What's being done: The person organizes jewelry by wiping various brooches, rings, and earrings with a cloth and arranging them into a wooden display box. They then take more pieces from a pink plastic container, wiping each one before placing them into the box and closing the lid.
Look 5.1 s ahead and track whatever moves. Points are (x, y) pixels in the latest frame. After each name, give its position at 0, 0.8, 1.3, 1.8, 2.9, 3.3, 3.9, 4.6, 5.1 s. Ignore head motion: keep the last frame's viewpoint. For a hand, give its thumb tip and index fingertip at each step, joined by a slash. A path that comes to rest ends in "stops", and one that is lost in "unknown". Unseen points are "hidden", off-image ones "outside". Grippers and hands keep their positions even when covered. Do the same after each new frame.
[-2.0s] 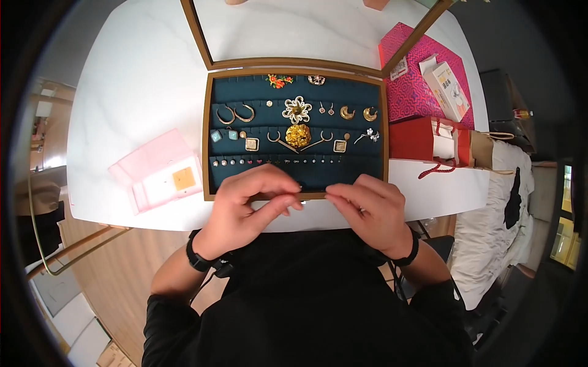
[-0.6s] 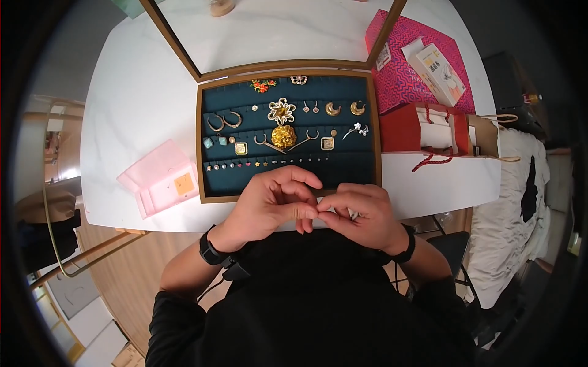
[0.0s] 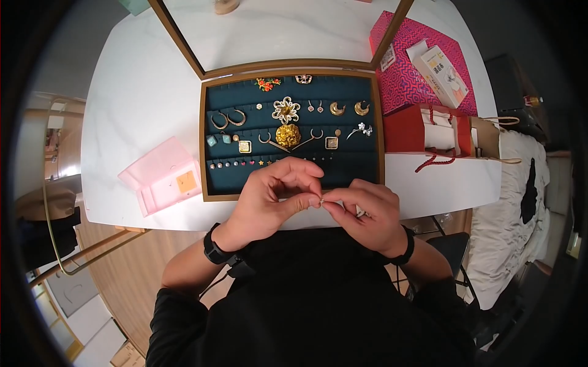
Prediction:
small white wiping cloth: (359, 212) (371, 172) hidden hidden hidden hidden hidden hidden hidden
tiny stud earring: (322, 202) (343, 160) (339, 159) stops
left hand: (315, 200)/(321, 174) (272, 196)/(268, 171) (247, 195)/(241, 173) (239, 196)/(234, 176) (157, 192)/(157, 186) (162, 191)/(162, 186) (167, 189)/(169, 182) (172, 187)/(172, 181) (176, 184)/(174, 181)
right hand: (326, 204)/(326, 196) (347, 163)/(348, 157) (344, 162)/(344, 157) (344, 161)/(344, 156) (292, 195)/(286, 190) (291, 199)/(286, 193) (289, 201)/(285, 196) (273, 204)/(269, 199) (272, 206)/(270, 201)

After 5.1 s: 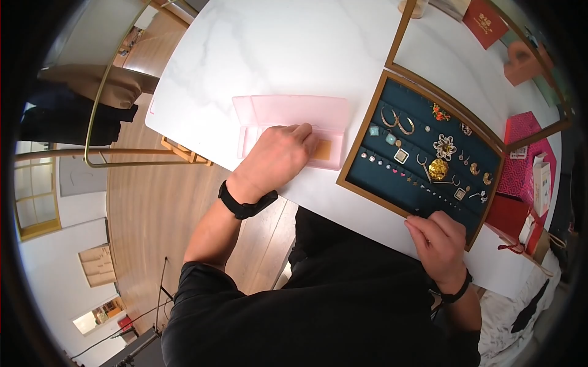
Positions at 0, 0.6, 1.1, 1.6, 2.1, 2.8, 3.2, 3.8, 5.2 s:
small white wiping cloth: hidden hidden hidden (459, 238) (457, 247) (474, 232) (470, 230) hidden (458, 253)
tiny stud earring: hidden (368, 194) (411, 219) (434, 211) (434, 224) (467, 214) (463, 213) (462, 212) hidden
left hand: (308, 147)/(306, 143) (359, 193)/(362, 191) (408, 230)/(411, 226) (431, 212)/(432, 212) (430, 220)/(433, 224) (385, 202)/(391, 190) (377, 201)/(382, 188) (375, 199)/(380, 186) (312, 158)/(309, 155)
right hand: (409, 225)/(415, 221) (400, 215)/(407, 205) (418, 231)/(424, 224) (439, 217)/(450, 216) (440, 230)/(450, 228) (468, 221)/(472, 217) (464, 218)/(468, 214) (465, 218)/(468, 213) (446, 238)/(450, 234)

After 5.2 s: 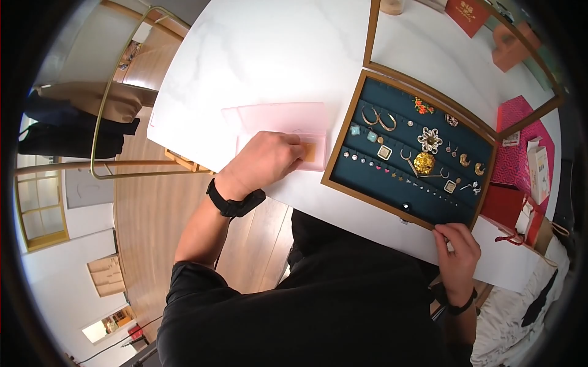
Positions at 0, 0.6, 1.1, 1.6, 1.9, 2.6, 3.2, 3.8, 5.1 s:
small white wiping cloth: (450, 247) (448, 247) (452, 245) (451, 245) (451, 245) (453, 247) hidden hidden (449, 234)
tiny stud earring: hidden hidden (393, 206) (427, 222) (431, 223) (439, 230) (462, 209) (460, 207) hidden
left hand: (297, 160)/(294, 158) (298, 158)/(298, 155) (384, 205)/(397, 186) (419, 216)/(440, 188) (422, 221)/(439, 197) (417, 225)/(439, 203) (387, 210)/(403, 184) (386, 208)/(402, 180) (282, 150)/(285, 144)
right hand: (437, 232)/(440, 228) (435, 233)/(439, 228) (432, 227)/(438, 220) (432, 228)/(438, 219) (433, 229)/(439, 223) (441, 234)/(446, 229) (463, 215)/(467, 210) (461, 213)/(463, 209) (438, 219)/(442, 213)

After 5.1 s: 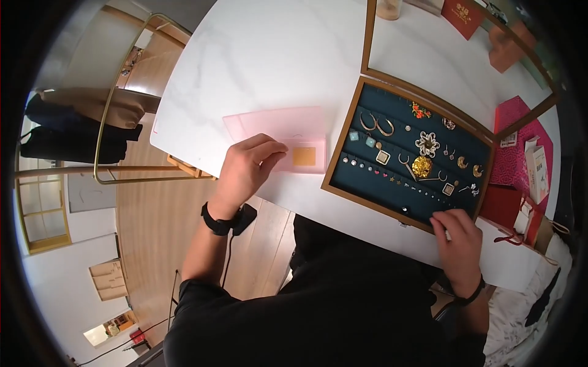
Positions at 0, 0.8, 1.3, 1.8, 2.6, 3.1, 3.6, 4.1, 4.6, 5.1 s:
small white wiping cloth: (447, 236) hidden hidden hidden hidden hidden hidden (458, 237) (458, 228) (456, 230)
tiny stud earring: hidden hidden hidden hidden hidden hidden (419, 217) (430, 224) stops
left hand: (283, 156)/(286, 150) (296, 159)/(296, 158) (299, 157)/(300, 155) (292, 154)/(302, 147) (295, 153)/(297, 150) (298, 149)/(298, 147) (415, 218)/(417, 218) (426, 228)/(428, 226) (420, 225)/(422, 220) (425, 224)/(428, 212)
right hand: (436, 221)/(440, 215) (419, 226)/(424, 219) (421, 228)/(424, 221) unknown

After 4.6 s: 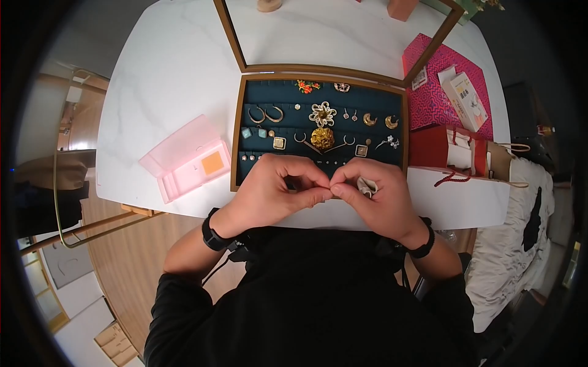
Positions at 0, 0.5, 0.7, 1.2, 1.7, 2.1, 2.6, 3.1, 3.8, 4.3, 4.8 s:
small white wiping cloth: (367, 186) (366, 189) (367, 189) (369, 187) (382, 189) hidden hidden hidden (403, 184) stops
tiny stud earring: (331, 190) (333, 187) (335, 187) (336, 189) (332, 179) (338, 189) (340, 192) (349, 195) (392, 168) (389, 167) hidden
left hand: (324, 196)/(326, 190) (328, 193)/(326, 180) (329, 197)/(331, 183) (327, 196)/(332, 186) (325, 182)/(326, 178) (330, 187)/(335, 186) (335, 195)/(337, 193) (341, 201)/(346, 195) (262, 185)/(262, 162) (259, 184)/(256, 163) (235, 177)/(232, 158)
right hand: (334, 188)/(335, 183) (337, 190)/(337, 188) (338, 196)/(337, 188) (334, 195)/(333, 180) (348, 186)/(349, 175) (348, 193)/(347, 181) (357, 206)/(350, 192) (361, 210)/(357, 199) (393, 175)/(394, 169) (391, 173)/(392, 168) (395, 177)/(398, 170)

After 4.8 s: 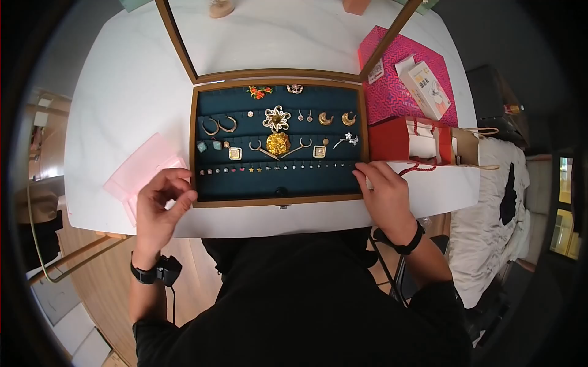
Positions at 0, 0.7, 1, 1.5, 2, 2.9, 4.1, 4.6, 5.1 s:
small white wiping cloth: (369, 183) (345, 210) (337, 215) (335, 216) (331, 216) (332, 208) (347, 214) (370, 184) hidden
tiny stud earring: hidden hidden hidden hidden hidden (282, 192) (323, 202) (359, 169) (356, 166)
left hand: (195, 194)/(190, 175) (145, 195)/(146, 195) (151, 193)/(150, 193) (149, 190)/(146, 192) (152, 194)/(150, 195) (273, 191)/(274, 164) (292, 210)/(298, 183) (240, 206)/(238, 183) (238, 206)/(236, 184)
right hand: (358, 174)/(359, 167) (327, 201)/(328, 195) (319, 206)/(320, 201) (317, 209)/(318, 203) (313, 209)/(314, 202) (302, 196)/(301, 185) (327, 205)/(330, 201) (361, 173)/(362, 169) (358, 172)/(360, 168)

